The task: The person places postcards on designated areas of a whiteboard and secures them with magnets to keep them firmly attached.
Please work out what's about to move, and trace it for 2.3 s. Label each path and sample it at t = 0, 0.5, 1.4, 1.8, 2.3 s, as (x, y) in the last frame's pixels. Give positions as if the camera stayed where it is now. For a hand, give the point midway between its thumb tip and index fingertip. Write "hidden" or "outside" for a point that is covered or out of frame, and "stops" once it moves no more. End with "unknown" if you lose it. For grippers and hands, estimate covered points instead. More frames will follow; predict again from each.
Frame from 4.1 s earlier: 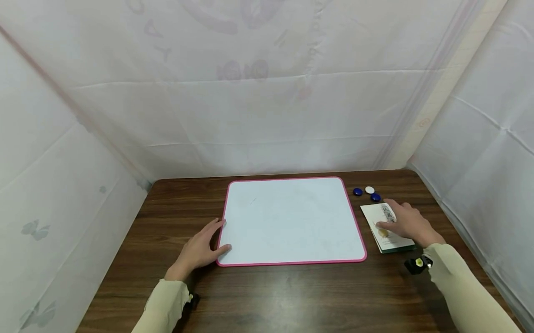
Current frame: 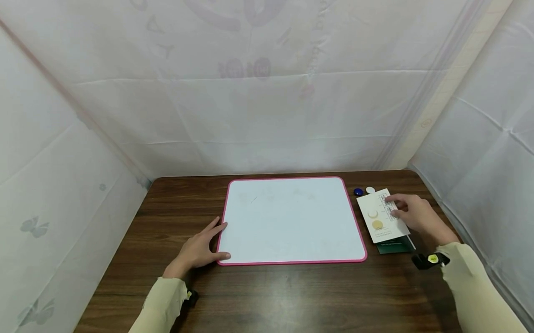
white postcard with yellow drawing: (383, 216) (373, 212) (349, 210) (340, 209) hidden
right hand: (384, 206) (374, 203) (351, 202) (341, 201) unknown

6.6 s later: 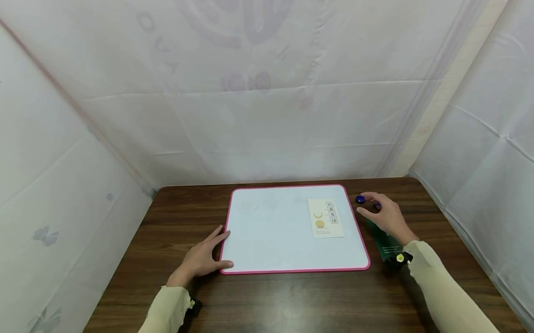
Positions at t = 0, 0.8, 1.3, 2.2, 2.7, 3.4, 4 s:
right hand: (355, 202) (364, 200) (370, 199) (373, 203) stops

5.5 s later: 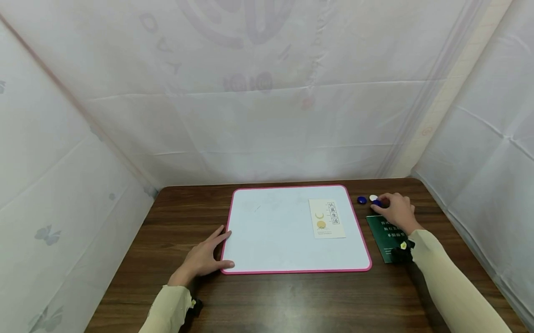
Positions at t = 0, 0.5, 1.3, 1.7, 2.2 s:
blue round magnet: (376, 203) (371, 199) (356, 195) (348, 193) (340, 192)
right hand: (370, 203) (364, 200) (350, 196) (341, 195) (332, 194)

